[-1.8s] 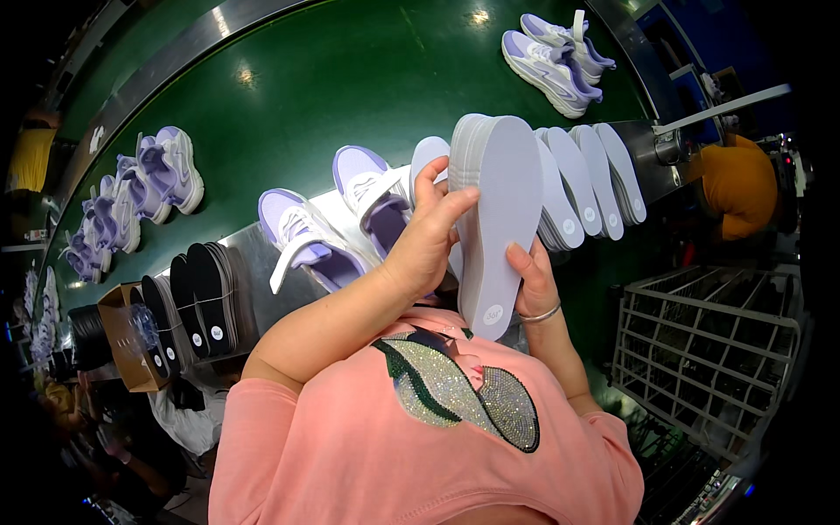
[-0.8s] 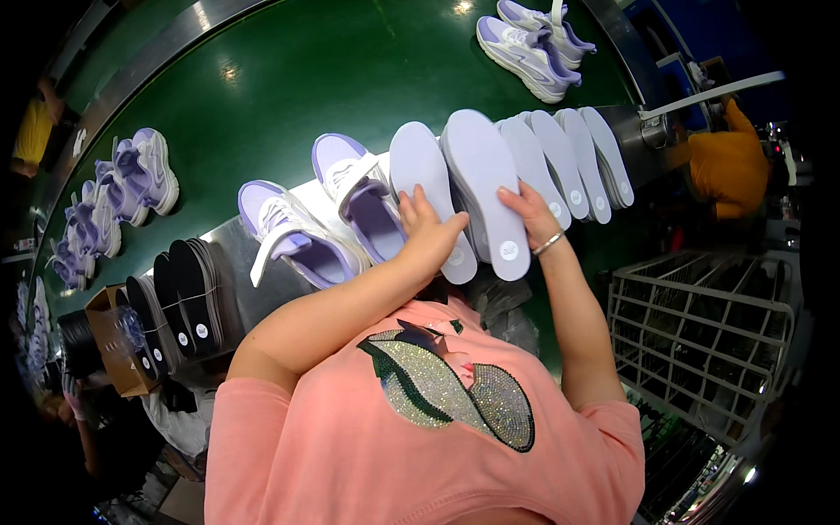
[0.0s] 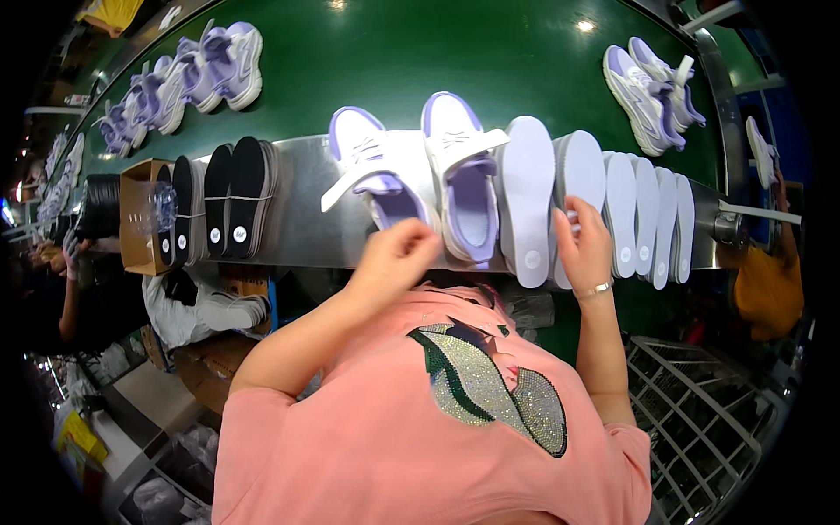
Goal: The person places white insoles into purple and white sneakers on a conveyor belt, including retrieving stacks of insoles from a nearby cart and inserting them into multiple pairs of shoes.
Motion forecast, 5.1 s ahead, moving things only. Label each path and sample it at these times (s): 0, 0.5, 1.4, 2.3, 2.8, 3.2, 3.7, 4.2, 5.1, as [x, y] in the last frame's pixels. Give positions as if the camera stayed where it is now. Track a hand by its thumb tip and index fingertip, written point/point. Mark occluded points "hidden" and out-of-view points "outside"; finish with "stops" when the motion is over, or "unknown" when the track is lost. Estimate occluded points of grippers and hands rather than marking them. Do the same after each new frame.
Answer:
purple and white sneaker: [378, 177] [373, 150] [377, 167] [372, 158] [376, 158] [376, 158] [360, 155] [353, 159] [321, 148]
white insole: hidden [561, 173] [423, 180] [418, 176] hidden hidden hidden [389, 206] [330, 173]
left hand: [441, 245]/[437, 236] [363, 169]/[358, 141] [400, 135]/[401, 141] [391, 117]/[388, 126] [394, 119]/[393, 124] [393, 119]/[392, 126] [383, 137]/[379, 132] [357, 143]/[357, 131] [467, 145]/[454, 131]
right hand: [557, 215]/[570, 203] [550, 190]/[573, 183] [416, 201]/[422, 199] [423, 201]/[424, 194] [418, 197]/[422, 193] [422, 206]/[427, 200] [412, 218]/[407, 193] [485, 254]/[482, 241] [562, 238]/[556, 253]

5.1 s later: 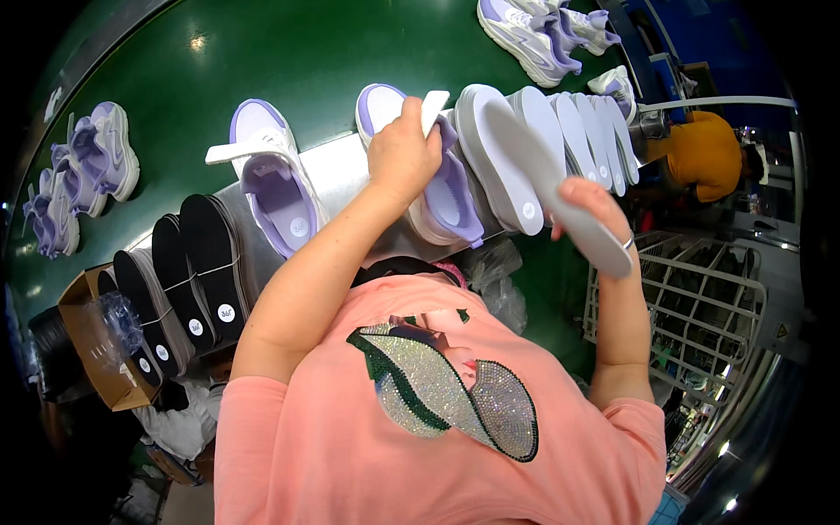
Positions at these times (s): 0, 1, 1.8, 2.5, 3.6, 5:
purple and white sneaker: [423, 168] [411, 169] [418, 170] [419, 171] [410, 168] [286, 43]
white insole: [554, 186] [442, 174] [453, 192] [445, 204] [442, 197] hidden
left hand: [438, 129]/[419, 119] [427, 141]/[415, 133] [429, 142]/[415, 132] [425, 180]/[390, 141] [423, 190]/[404, 151] [359, 158]/[347, 123]
right hand: [559, 188]/[554, 202] [455, 207]/[451, 204] [486, 236]/[474, 219] [459, 190]/[447, 184] [469, 238]/[457, 216] [576, 76]/[593, 72]

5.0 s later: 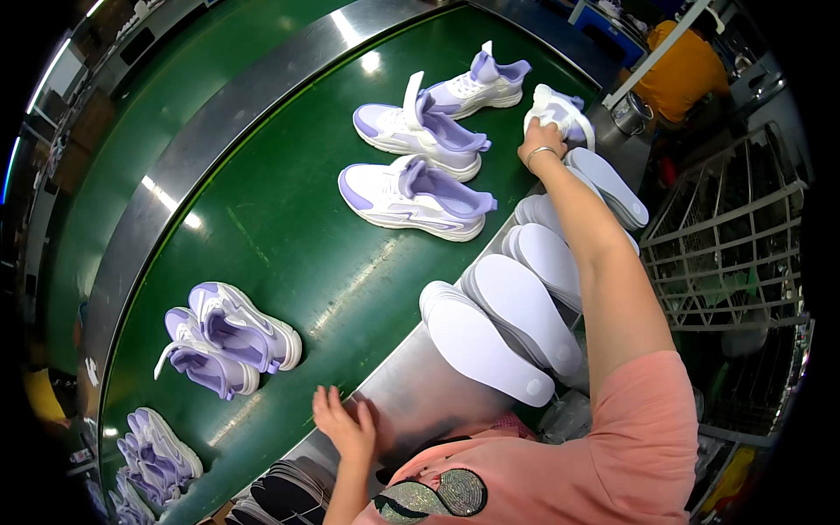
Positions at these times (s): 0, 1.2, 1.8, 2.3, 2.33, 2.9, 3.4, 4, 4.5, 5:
purple and white sneaker: [416, 198] [316, 293] [385, 438] [393, 428] [392, 429] [389, 431] [382, 427] [381, 427] [380, 428] [385, 423]
purple and white sneaker: [420, 135] [325, 220] [404, 429] [404, 451] stops
purple and white sneaker: [559, 117] [511, 150] stops
white insole: hidden hidden hidden [494, 372] [487, 389] [487, 451] [429, 437] hidden hidden [418, 400]
left hand: [357, 406]/[330, 388] [362, 416]/[335, 400] [403, 424]/[381, 413] [369, 395]/[369, 388] [369, 396]/[369, 388] [362, 397]/[359, 390] [355, 392]/[354, 388] [359, 390]/[360, 385] [360, 388]/[359, 381] [362, 382]/[364, 376]
right hand: [521, 146]/[536, 123] [362, 268]/[377, 243] [459, 404]/[464, 392] [505, 365]/[519, 349] [507, 379]/[520, 364] [491, 462]/[487, 452] [455, 439]/[458, 429] [431, 413]/[430, 406] [443, 413]/[439, 403] [457, 430]/[452, 412]

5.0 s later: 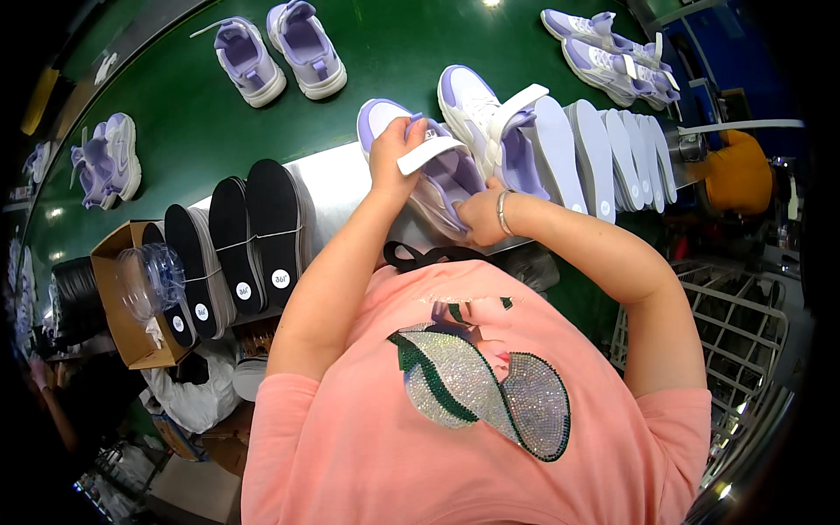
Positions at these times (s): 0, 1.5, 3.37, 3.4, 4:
purple and white sneaker: [423, 168] [351, 149] stops
purple and white sneaker: [490, 134] [481, 130] [460, 155] stops
white insole: [453, 181] hidden [353, 188] stops
white insole: hidden hidden [494, 192] [492, 188] [477, 172]
left hand: [423, 122]/[418, 129] [444, 176]/[438, 145] [474, 132]/[455, 134] [471, 131]/[454, 133] [467, 134]/[452, 133]
right hand: [471, 235]/[471, 220] [507, 182]/[507, 176] [491, 197]/[499, 193] [493, 197]/[500, 191] [489, 196]/[489, 192]

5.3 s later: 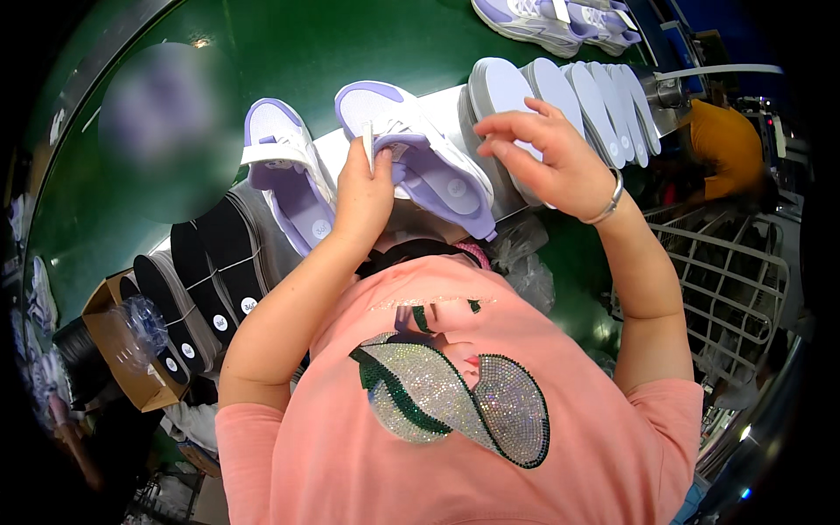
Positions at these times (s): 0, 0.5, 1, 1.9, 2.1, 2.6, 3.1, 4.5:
stack of white insoles: [554, 102] [554, 102] [554, 102] [551, 128] [557, 126] [588, 124] [595, 121] [595, 121]
stack of white insoles: [503, 118] [503, 118] [503, 118] [517, 146] [514, 152] [515, 150] [536, 147] [564, 128]
purple and white sneaker: [289, 175] [289, 175] [289, 133] [250, 54] stops
purple and white sneaker: [413, 155] [407, 149] [354, 151] [308, 40] stops
purple and white sneaker: [528, 24] [528, 24] [528, 24] [528, 24] [528, 24] [528, 24] [528, 24] [421, 33]
white insole: [442, 177] [440, 174] [391, 172] hidden hidden hidden hidden hidden
left hand: [390, 149]/[385, 144] [396, 135]/[370, 114] [363, 174]/[318, 118] [498, 78]/[466, 69] [509, 63]/[478, 47] [558, 61]/[523, 74] [507, 54]/[488, 73] [415, 113]/[384, 92]
right hand: [491, 170]/[473, 145] [464, 225]/[456, 212] [404, 230]/[399, 206] [583, 192]/[569, 189] [586, 194]/[573, 191] [593, 195]/[583, 189] [581, 208]/[559, 187] [482, 12]/[489, 12]

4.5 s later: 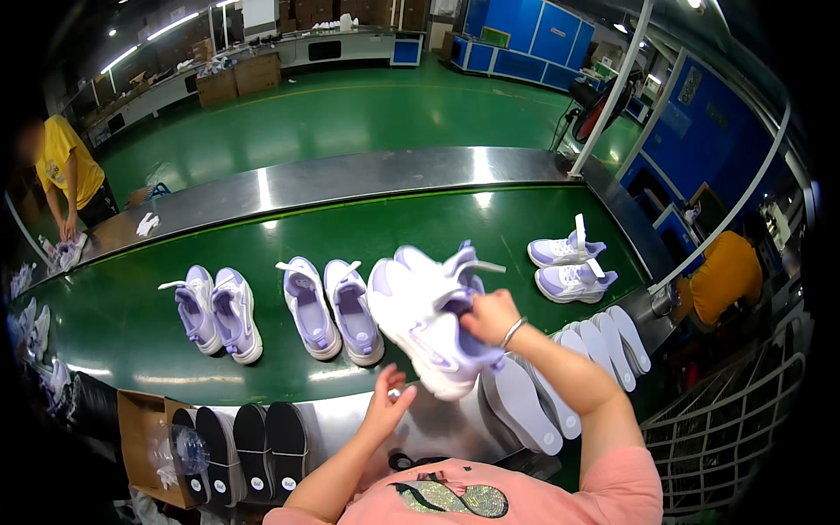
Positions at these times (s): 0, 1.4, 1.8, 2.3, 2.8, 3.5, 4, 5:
purple and white sneaker: [427, 331] [412, 423] [406, 419] [409, 415] [413, 413] [416, 412] [422, 416] [385, 403]
purple and white sneaker: [446, 286] [454, 411] stops
white insole: hidden [495, 431] [426, 423] [432, 430] [435, 428] [438, 426] [443, 443] [393, 427]
left hand: [414, 395]/[396, 373] [417, 397]/[409, 399] [408, 388]/[410, 395] [409, 385]/[406, 390] [414, 385]/[414, 388] [415, 382]/[413, 383] [426, 401]/[423, 395] [467, 408]/[456, 368]
right hand: [466, 319]/[474, 316] [512, 435]/[515, 432] [435, 441]/[438, 437] [458, 447]/[456, 440] [440, 434]/[437, 432] [462, 454]/[456, 440] [483, 424]/[477, 414] [566, 386]/[579, 376]

